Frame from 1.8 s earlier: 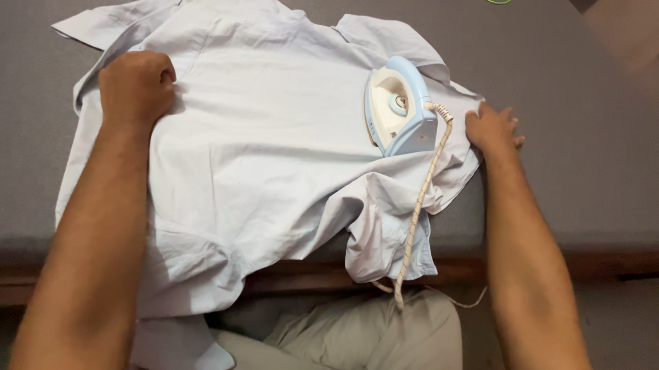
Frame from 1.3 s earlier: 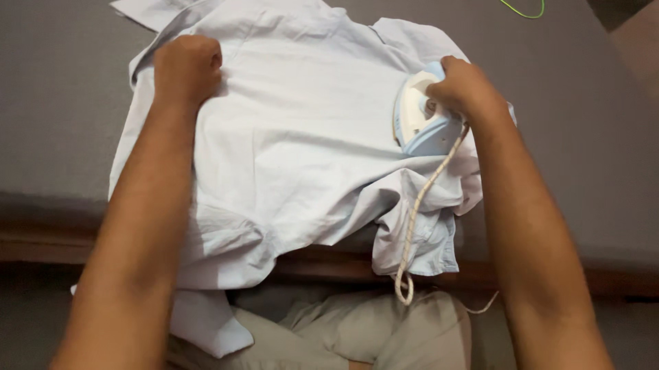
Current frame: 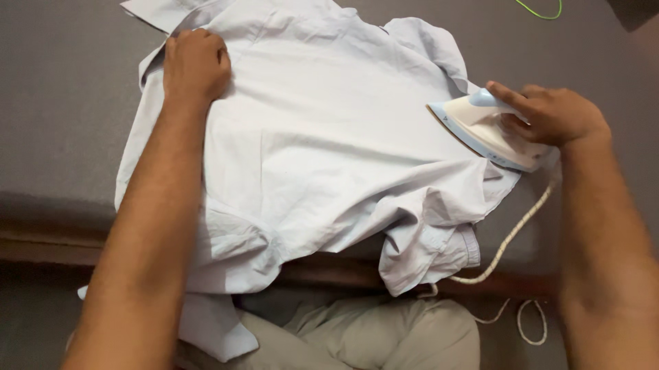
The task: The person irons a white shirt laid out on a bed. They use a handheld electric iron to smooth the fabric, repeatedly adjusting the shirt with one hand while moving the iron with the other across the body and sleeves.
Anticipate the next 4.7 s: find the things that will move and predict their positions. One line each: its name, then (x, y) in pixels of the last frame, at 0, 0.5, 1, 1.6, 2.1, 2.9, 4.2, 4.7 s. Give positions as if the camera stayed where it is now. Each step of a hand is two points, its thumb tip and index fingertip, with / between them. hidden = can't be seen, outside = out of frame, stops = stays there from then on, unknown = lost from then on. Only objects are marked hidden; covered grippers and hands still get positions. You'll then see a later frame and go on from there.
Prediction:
white and blue electric iron: (491, 129) (403, 106) (329, 80) (322, 72) (298, 77) (339, 81) (502, 122) (496, 131)
left hand: (221, 51)/(221, 55) (219, 54)/(219, 53) (227, 61)/(220, 55) (251, 97)/(217, 49) (198, 34)/(194, 26) (196, 38)/(196, 49) (202, 40)/(194, 76) (199, 42)/(195, 73)
right hand: (504, 121)/(490, 86) (415, 95)/(393, 65) (335, 57)/(312, 24) (321, 46)/(311, 8) (301, 62)/(275, 27) (350, 57)/(354, 40) (514, 109)/(526, 84) (511, 121)/(511, 89)

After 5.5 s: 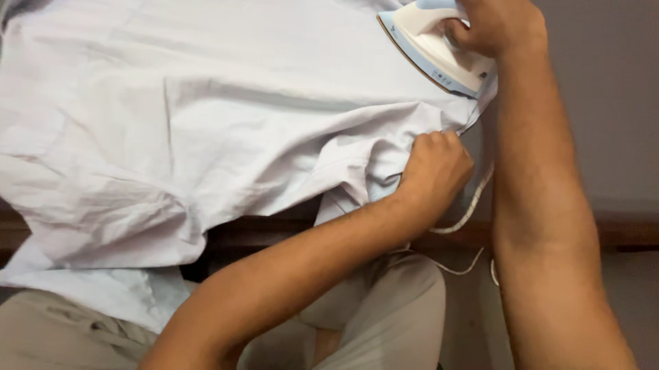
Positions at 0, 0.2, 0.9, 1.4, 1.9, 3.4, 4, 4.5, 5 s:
white and blue electric iron: (439, 46) (440, 47) (447, 48) (450, 51) (419, 49) (147, 3) (288, 33) (315, 36) (402, 45)
white shirt: (237, 108) (241, 111) (262, 117) (258, 110) (254, 105) (230, 107) (244, 96) (241, 100) (248, 91)
left hand: (452, 159)/(449, 157) (469, 162)/(463, 161) (477, 256)/(486, 241) unknown
right hand: (449, 25)/(464, 8) (454, 22)/(476, 18) (455, 29)/(462, 14) (460, 36)/outside (418, 22)/(442, 21) outside outside outside (404, 0)/(435, 11)

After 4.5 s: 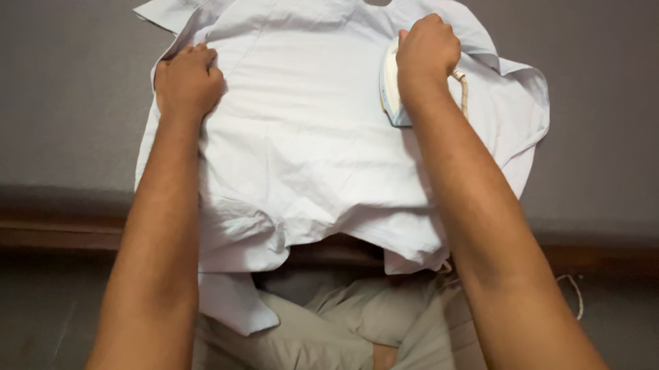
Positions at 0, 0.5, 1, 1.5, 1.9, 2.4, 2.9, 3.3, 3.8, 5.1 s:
white and blue electric iron: (397, 82) (479, 87) (547, 102) (539, 118) (546, 99) (552, 104) (553, 86) (543, 100) (503, 98) (274, 58)
white shirt: (329, 139) (336, 131) (340, 135) (338, 132) (339, 134) (338, 137) (341, 138) (336, 136) (332, 133) (316, 134)
left hand: (210, 66)/(212, 50) (215, 67)/(217, 52) (217, 69)/(219, 57) (214, 69)/(218, 58) (213, 69)/(219, 58) (212, 71)/(220, 58) (214, 71)/(222, 59) (213, 70)/(220, 59) (210, 63)/(215, 54) (206, 60)/(184, 18)
right hand: (400, 34)/(429, 42) (483, 49)/(515, 56) (557, 63)/(595, 72) (542, 93)/(571, 83) (552, 62)/(591, 62) (555, 77)/(587, 65) (556, 53)/(592, 48) (544, 77)/(573, 65) (508, 80)/(529, 63) (255, 20)/(279, 6)

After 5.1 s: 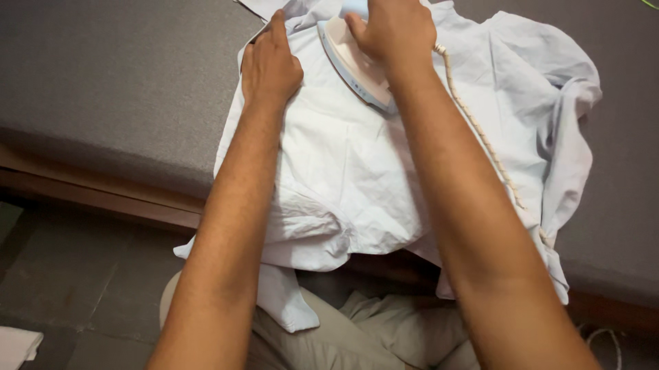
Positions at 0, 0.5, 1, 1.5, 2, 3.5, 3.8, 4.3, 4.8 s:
white and blue electric iron: (356, 62) (358, 79) (365, 75) (401, 86) (376, 87) (370, 79) (363, 110) (364, 115) (377, 68)
white shirt: (381, 144) (389, 145) (386, 151) (399, 160) (409, 148) (431, 157) (439, 160) (429, 161) (431, 164)
left hand: (285, 54)/(274, 9) (276, 50)/(281, 16) (315, 69)/(318, 50) (427, 62)/(399, 33) (398, 44)/(372, 31) (392, 50)/(358, 26) (386, 83)/(350, 55) (386, 86)/(359, 73) (392, 40)/(374, 31)
right hand: (347, 21)/(373, 11) (348, 58)/(368, 40) (360, 29)/(384, 36) (480, 87)/(477, 95) (576, 138)/(595, 128) (498, 98)/(507, 76) (517, 98)/(516, 86) (495, 109)/(511, 87) (516, 102)/(517, 91)

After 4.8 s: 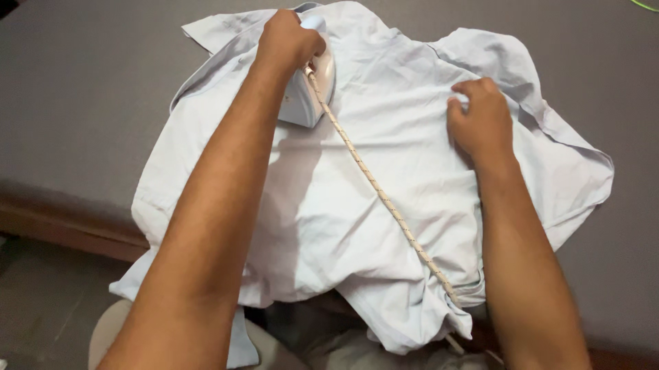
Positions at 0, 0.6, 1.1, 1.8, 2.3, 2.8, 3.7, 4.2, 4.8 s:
white and blue electric iron: (307, 77) (308, 66) (293, 100) (311, 102) (330, 93) (335, 139) (394, 101) (407, 110) (396, 155)
white shirt: (350, 175) (339, 162) (362, 156) (362, 161) (362, 166) (379, 167) (355, 165) (366, 166) (352, 164)
left hand: (315, 48)/(300, 40) (313, 38)/(302, 23) (307, 66)/(284, 54) (331, 74)/(316, 73) (345, 66)/(327, 55) (355, 111)/(330, 92) (411, 73)/(391, 50) (422, 83)/(402, 55) (415, 134)/(399, 110)
right hand: (451, 102)/(454, 90) (357, 200)/(357, 195) (436, 94)/(433, 85) (468, 88)/(471, 76) (464, 92)/(468, 82) (499, 97)/(498, 89) (520, 93)/(514, 87) (497, 107)/(507, 91) (510, 113)/(515, 101)

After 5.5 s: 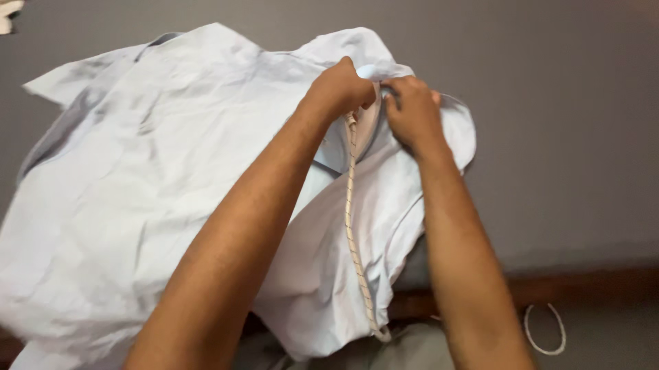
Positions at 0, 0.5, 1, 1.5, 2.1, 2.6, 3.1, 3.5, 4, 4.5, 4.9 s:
white and blue electric iron: (350, 125) (359, 123) (351, 163) (360, 154) (378, 131) (338, 167) (249, 156) (181, 146) (130, 142) (141, 134) (155, 155)
white shirt: (237, 180) (234, 183) (233, 179) (239, 179) (234, 181) (227, 180) (252, 187) (253, 179) (244, 178) stops
left hand: (361, 99)/(347, 79) (374, 81)/(351, 66) (369, 124)/(346, 110) (377, 118)/(361, 100) (396, 95)/(377, 81) (339, 136)/(330, 118) (244, 121)/(234, 109) (167, 108)/(156, 101) (118, 107)/(102, 102) (132, 106)/(126, 105) (158, 131)/(158, 131)
right hand: (390, 98)/(386, 84) (403, 101)/(400, 86) (403, 107)/(399, 94) (414, 114)/(409, 93) (414, 105)/(410, 88) (411, 102)/(402, 88) (409, 102)/(402, 90) (409, 105)/(402, 92) (409, 106)/(403, 93) (405, 105)/(396, 94) (399, 103)/(389, 92)

